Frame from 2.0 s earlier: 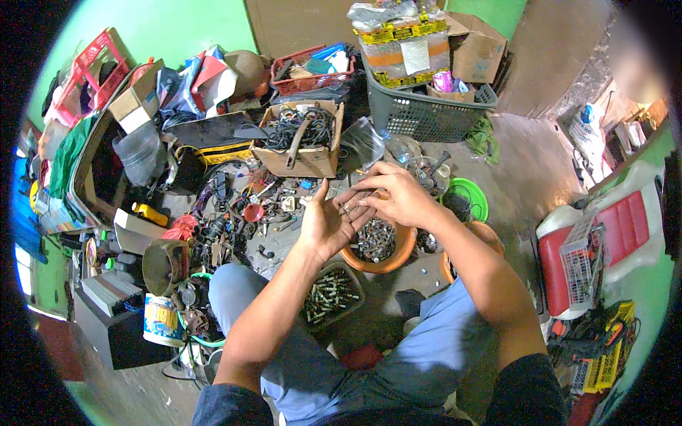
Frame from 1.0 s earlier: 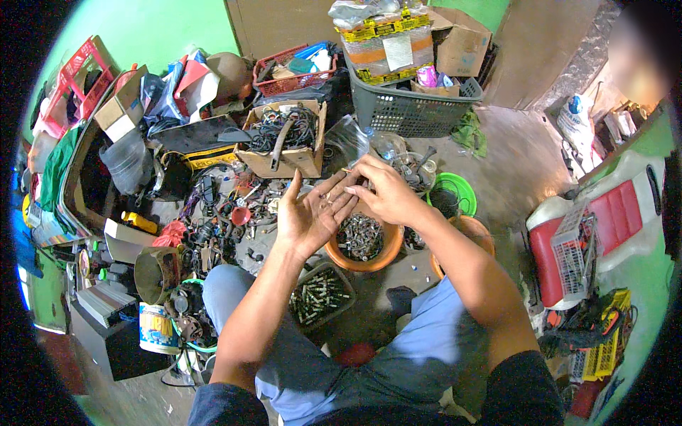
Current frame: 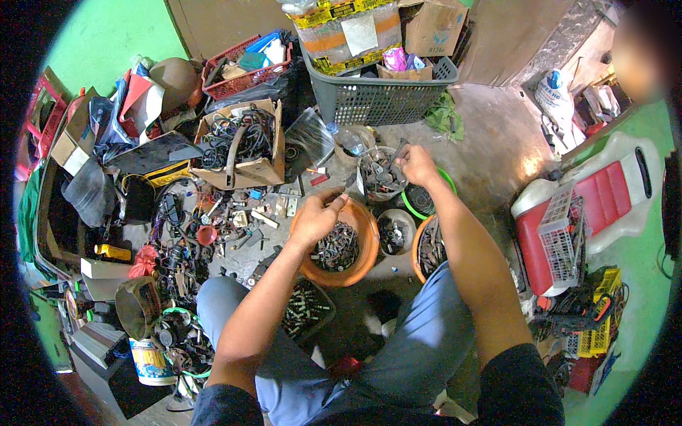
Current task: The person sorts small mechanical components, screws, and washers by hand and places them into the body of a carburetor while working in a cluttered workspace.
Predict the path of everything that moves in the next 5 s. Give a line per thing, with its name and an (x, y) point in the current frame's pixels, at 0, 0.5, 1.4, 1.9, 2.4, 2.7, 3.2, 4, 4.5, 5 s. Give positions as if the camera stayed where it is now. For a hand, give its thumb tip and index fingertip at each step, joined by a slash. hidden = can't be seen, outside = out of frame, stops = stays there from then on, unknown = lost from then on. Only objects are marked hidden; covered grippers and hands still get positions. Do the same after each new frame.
handful of small blue, white and black parts: hidden hidden hidden hidden hidden hidden (264, 206) (264, 206) (260, 211) (260, 228)
left hand: (344, 195)/(341, 191) (333, 195)/(330, 190) (209, 327)/(208, 318) (135, 327)/(126, 307) (115, 293)/(114, 276) (142, 272)/(140, 261) (228, 274)/(220, 269) (235, 270)/(224, 266) stops
right hand: (396, 161)/(400, 155) (371, 160)/(367, 157) (231, 248)/(225, 243) (195, 246)/(191, 227) (217, 224)/(214, 210) (233, 213)/(233, 203) (268, 218)/(269, 202) (253, 204)/(263, 182) (249, 209)/(250, 190) (255, 204)/(256, 193)

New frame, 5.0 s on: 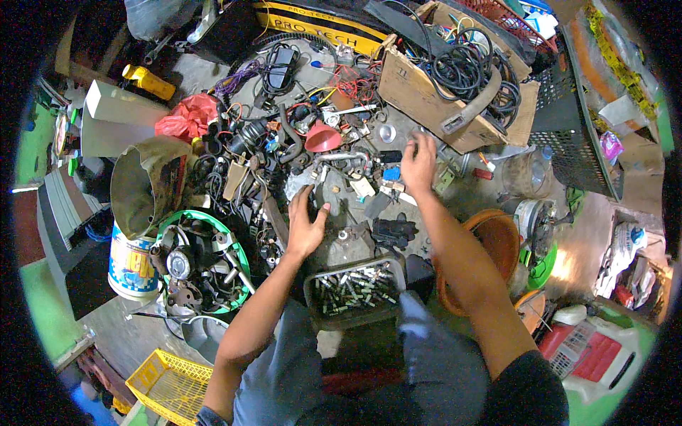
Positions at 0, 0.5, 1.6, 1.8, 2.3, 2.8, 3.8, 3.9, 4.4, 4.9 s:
bent silver metal pipe: (347, 157) (338, 161) (332, 182) (332, 182) (332, 182) (327, 184) (270, 219) (256, 227) (147, 339) (210, 345)
cream square socket: (362, 189) (355, 194) (341, 204) (338, 205) (331, 203) (327, 201) (320, 207) stops
handful of small blue, white and black parts: (393, 176) hidden (378, 198) (371, 196) (363, 201) hidden hidden hidden hidden hidden
left hand: (326, 206)/(309, 186) (327, 199)/(311, 179) (332, 207)/(316, 189) (341, 217)/(328, 197) (330, 214)/(321, 198) (329, 214)/(317, 197) (264, 233)/(256, 222) (251, 244)/(242, 234) (172, 364)/(161, 353) (222, 360)/(209, 355)
right hand: (404, 143)/(413, 130) (358, 165)/(360, 151) (400, 186)/(403, 184) (388, 187)/(386, 183) (354, 199)/(357, 177) (350, 209)/(356, 187) (308, 224)/(297, 206) (300, 235)/(289, 216) (176, 367)/(155, 348) (223, 349)/(220, 336)

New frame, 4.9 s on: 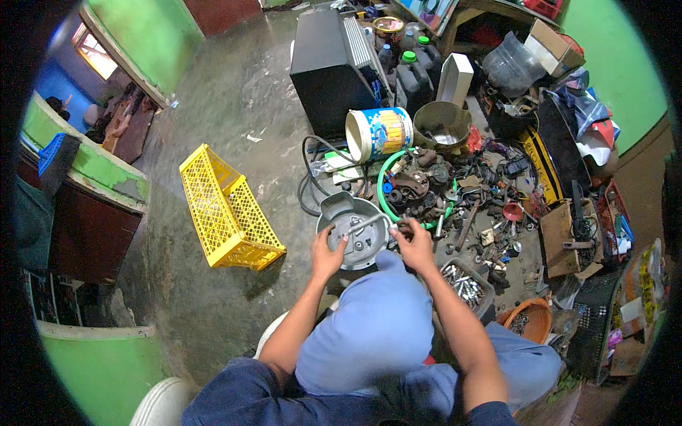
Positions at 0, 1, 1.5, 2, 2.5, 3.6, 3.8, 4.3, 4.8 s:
grey plastic basin: (354, 230) (352, 227) (466, 196) (557, 249) (463, 286) (450, 299) stops
bent silver metal pipe: (370, 222) (363, 228) (460, 218) (532, 263) (453, 297) (436, 305) stops
left hand: (346, 239)/(333, 227) (324, 252)/(307, 228) (405, 184)/(402, 150) (536, 223)/(532, 176) (446, 268)/(434, 252) (443, 260)/(434, 240) (456, 255)/(450, 236) (471, 248)/(462, 237) (496, 236)/(491, 215)
right hand: (394, 231)/(400, 224) (386, 246)/(388, 227) (495, 223)/(504, 209) (561, 273)/(565, 265) (480, 293)/(486, 294) (477, 293)/(483, 293) (492, 271)/(493, 271) (473, 249)/(480, 234) (527, 216)/(525, 214)

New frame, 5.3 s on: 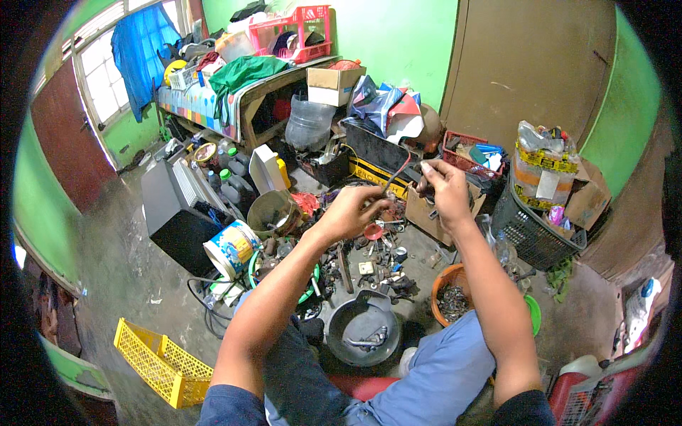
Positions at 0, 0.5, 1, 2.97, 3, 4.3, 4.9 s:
black wire with connectors: (399, 170) (372, 173) (375, 180) (384, 188) (384, 188) (374, 190) (374, 193)
left hand: (388, 205)/(384, 200) (350, 183)/(353, 177) (354, 198)/(351, 197) (353, 189)/(365, 201) (353, 189)/(365, 201) (355, 191)/(352, 178) (367, 201)/(362, 190)
right hand: (423, 166)/(416, 169) (399, 185)/(399, 177) (402, 186)/(397, 184) (392, 195)/(386, 196) (392, 195)/(386, 196) (396, 196)/(394, 189) (388, 200)/(387, 196)

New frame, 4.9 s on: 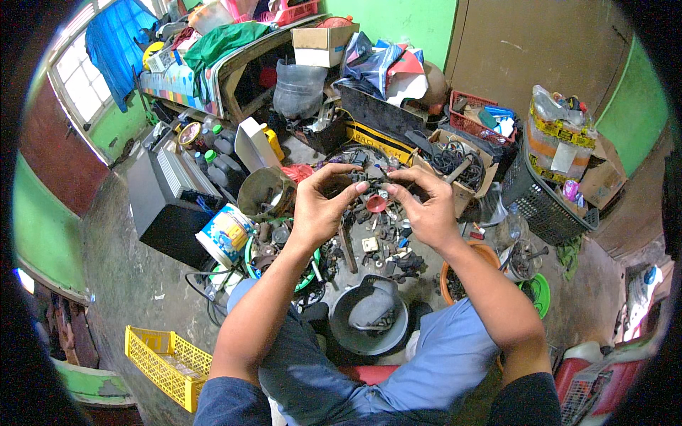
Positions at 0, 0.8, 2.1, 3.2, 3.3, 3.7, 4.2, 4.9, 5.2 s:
black wire with connectors: (374, 179) (377, 185) (378, 191) (371, 319) (372, 321) (373, 320) (373, 320) hidden hidden
black plastic block part: (409, 263) (409, 263) (409, 263) (409, 263) (409, 263) (409, 263) (409, 263) (406, 254) (407, 240)
left hand: (366, 187)/(359, 172) (367, 203)/(365, 186) (370, 208)/(367, 193) (362, 324)/(359, 314) (363, 326)/(361, 314) (358, 280)/(353, 272) (364, 251)/(359, 254) (381, 249)/(374, 256) (372, 239)/(368, 243)
right hand: (392, 186)/(390, 180) (397, 201)/(398, 196) (395, 204)/(387, 195) (385, 322)/(382, 315) (386, 320)/(384, 314) (417, 246)/(414, 241) (420, 252)/(424, 252) (421, 252)/(422, 261) (422, 238)/(427, 235)

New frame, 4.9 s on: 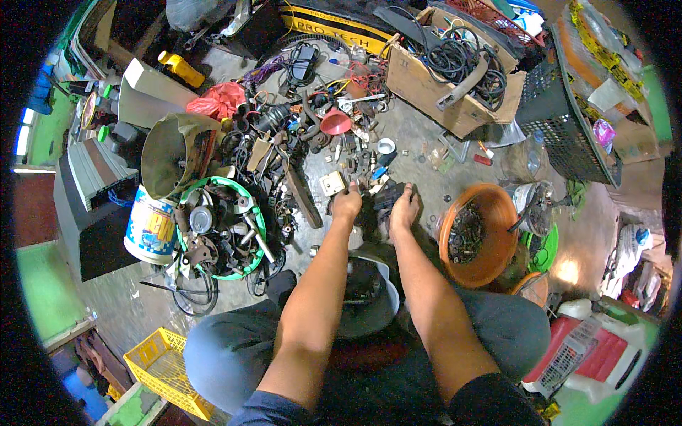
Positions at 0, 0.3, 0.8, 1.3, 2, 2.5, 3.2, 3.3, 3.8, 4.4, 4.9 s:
cream square socket: (332, 183) (324, 176) (319, 172) (319, 172) (319, 172) (319, 172) hidden hidden hidden hidden hidden
black plastic block part: (389, 197) (389, 183) (409, 198) (409, 198) (409, 198) (409, 198) (409, 198) (409, 198) hidden hidden hidden
handful of small blue, white and black parts: (378, 174) (378, 174) (378, 174) (373, 175) (361, 162) (352, 168) (346, 167) (343, 162) (310, 151) (306, 168) (328, 113)
left hand: (352, 183)/(345, 188) (338, 174)/(334, 177) (336, 172)/(331, 171) (342, 164)/(342, 154) (350, 161)/(344, 144) (335, 157)/(340, 151) (324, 152)/(335, 141) (320, 149)/(331, 137) (285, 132)/(301, 114) (287, 157)/(319, 117) (304, 100)/(350, 65)
right hand: (409, 183)/(410, 190) (409, 165)/(416, 159) (400, 172)/(405, 171) (400, 168)/(411, 159) (374, 156)/(380, 143) (360, 152)/(359, 141) (360, 150)/(353, 143) (358, 143)/(350, 135) (315, 107)/(296, 113) (305, 66)/(279, 105) (355, 2)/(324, 69)

